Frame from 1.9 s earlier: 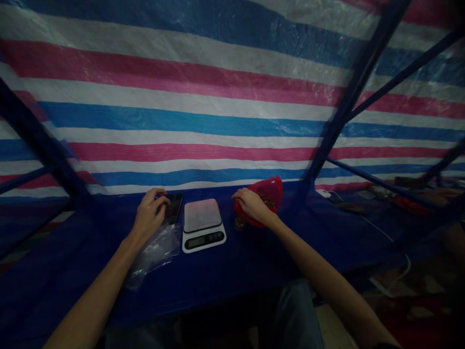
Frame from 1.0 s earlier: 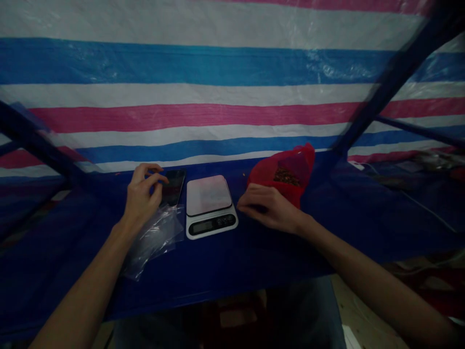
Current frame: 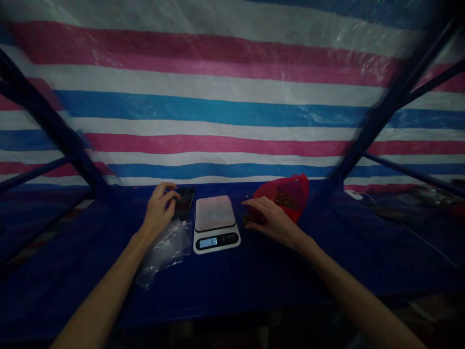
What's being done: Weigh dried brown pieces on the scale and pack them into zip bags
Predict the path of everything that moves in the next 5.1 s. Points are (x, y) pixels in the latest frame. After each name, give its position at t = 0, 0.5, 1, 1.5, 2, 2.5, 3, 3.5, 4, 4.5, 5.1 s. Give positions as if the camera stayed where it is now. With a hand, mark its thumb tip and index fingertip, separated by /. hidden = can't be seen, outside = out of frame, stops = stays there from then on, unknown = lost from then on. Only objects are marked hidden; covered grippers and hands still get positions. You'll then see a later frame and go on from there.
small clear plastic cup: (248, 219) (227, 205) (216, 212) stops
left hand: (173, 199)/(180, 201) (172, 199)/(179, 201) (167, 197)/(176, 198) (142, 201)/(144, 178) (141, 196)/(138, 175) (157, 196)/(161, 179) stops
right hand: (247, 225)/(241, 209) (227, 211)/(220, 186) (219, 230)/(211, 225) (158, 218)/(155, 213) (163, 222)/(160, 217) (241, 190)/(237, 187) (249, 201)/(247, 201) (216, 203)/(215, 203) (283, 204)/(274, 201) (287, 194)/(282, 197) (213, 200)/(212, 198)

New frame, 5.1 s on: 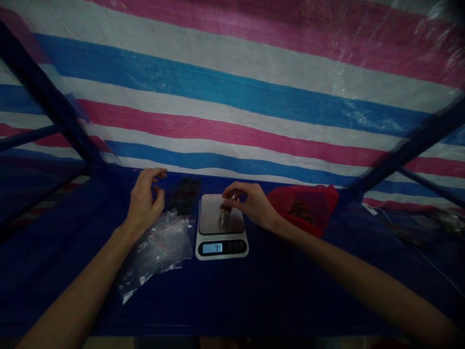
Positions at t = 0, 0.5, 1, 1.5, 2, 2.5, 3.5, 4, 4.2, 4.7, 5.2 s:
clear zip bag: hidden hidden hidden hidden hidden (167, 239) (175, 220) (178, 250) (174, 254) (179, 235) (179, 228)
left hand: (159, 190)/(167, 171) (160, 190)/(168, 173) (158, 189)/(168, 172) (154, 189)/(163, 169) (153, 189)/(161, 171) (150, 190)/(156, 169) (188, 226)/(200, 199) (198, 224)/(216, 215) (200, 227)/(215, 219) (195, 206)/(200, 199) (195, 208)/(198, 197)
right hand: (224, 201)/(222, 198) (236, 192)/(228, 192) (301, 201)/(293, 202) (292, 204)/(283, 205) (290, 205)/(285, 205) (191, 240)/(173, 233) (192, 207)/(187, 203) (196, 242)/(184, 232) (197, 244)/(186, 240) (223, 209)/(225, 194) (217, 217)/(222, 207)

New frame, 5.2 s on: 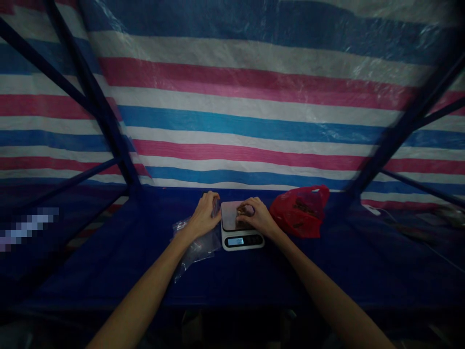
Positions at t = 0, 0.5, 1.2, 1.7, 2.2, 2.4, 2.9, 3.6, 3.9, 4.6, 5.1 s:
small clear plastic cup: (242, 214) (235, 211) (232, 214) (230, 211) (230, 205) (265, 198) (268, 220) hidden hidden hidden hidden
clear zip bag: (209, 227) (216, 222) (218, 224) (217, 220) (216, 212) (216, 213) (215, 211) (257, 210) (258, 217) (261, 228) (257, 225)
left hand: (220, 210)/(221, 202) (227, 211)/(227, 208) (229, 216)/(228, 211) (227, 216)/(228, 208) (228, 210)/(228, 202) (223, 198)/(224, 194) (226, 198)/(219, 197) (257, 198)/(253, 202) (256, 203)/(254, 208) (265, 213)/(261, 218) (262, 209)/(254, 214)
right hand: (236, 219)/(239, 210) (231, 218)/(230, 205) (228, 219)/(235, 209) (227, 215)/(225, 206) (228, 205)/(222, 195) (263, 198)/(257, 190) (263, 222)/(265, 217) (267, 200)/(266, 208) (268, 204)/(267, 212) (265, 210)/(265, 220) (263, 211)/(259, 214)

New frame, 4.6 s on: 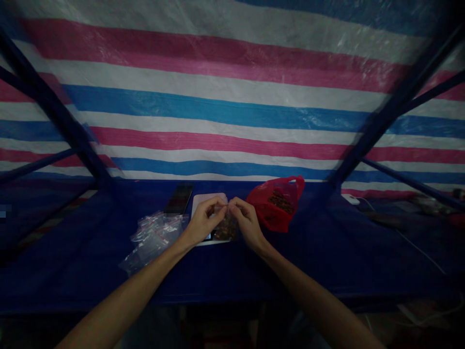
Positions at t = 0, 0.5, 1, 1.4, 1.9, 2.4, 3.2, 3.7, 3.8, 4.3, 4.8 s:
clear zip bag: (226, 223) (223, 219) (200, 257) (217, 332) (252, 311) (277, 282) (318, 234) stops
clear zip bag: hidden hidden hidden hidden hidden (159, 246) (158, 234) (211, 202) (212, 201) (214, 212) (212, 210)
left hand: (229, 207)/(227, 213) (225, 204)/(219, 209) (195, 236)/(196, 241) (216, 313)/(216, 315) (206, 312)/(215, 308) (179, 275)/(182, 273) (157, 235)/(156, 217) (213, 196)/(210, 194) (214, 199)/(212, 198) (214, 204)/(220, 197) (206, 206)/(219, 195)
right hand: (228, 205)/(229, 214) (226, 205)/(225, 208) (215, 267)/(211, 247) (217, 324)/(220, 344) (267, 293)/(264, 306) (283, 261)/(284, 259) (276, 250)/(271, 240) (219, 194)/(221, 182) (221, 196)/(222, 187) (221, 199)/(216, 199) (218, 204)/(211, 204)

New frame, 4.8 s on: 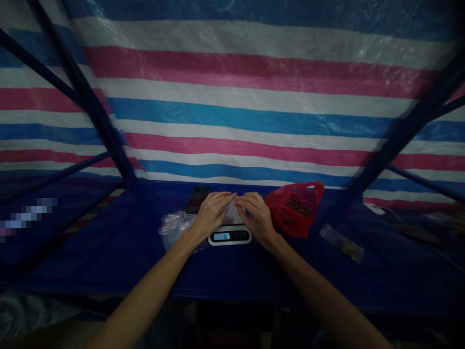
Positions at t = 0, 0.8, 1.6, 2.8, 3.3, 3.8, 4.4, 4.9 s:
clear zip bag: (232, 210) (225, 225) (200, 231) (187, 232) hidden hidden (192, 235) (192, 235)
left hand: (226, 206)/(239, 197) (228, 217)/(235, 212) (211, 197)/(213, 192) (189, 215)/(183, 212) unknown
right hand: (238, 205)/(232, 205) (226, 227)/(219, 222) (303, 207)/(293, 205) (271, 204)/(264, 206) (256, 211)/(249, 208) (294, 198)/(289, 195) (291, 202)/(283, 205) (277, 199)/(272, 200)

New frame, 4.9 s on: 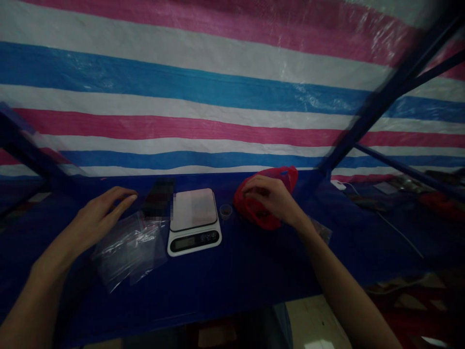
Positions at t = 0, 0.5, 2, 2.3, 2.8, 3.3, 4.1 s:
left hand: (135, 200)/(137, 197) (130, 194)/(135, 193) (130, 195)/(135, 196) (133, 195)/(137, 196) (135, 196)/(138, 196) (130, 194)/(129, 200) (128, 193)/(129, 200)
right hand: (248, 193)/(243, 194) (227, 208)/(222, 210) (223, 177)/(219, 179) (228, 204)/(222, 208) (265, 179)/(254, 180) (259, 199)/(250, 191) (262, 188)/(256, 189)

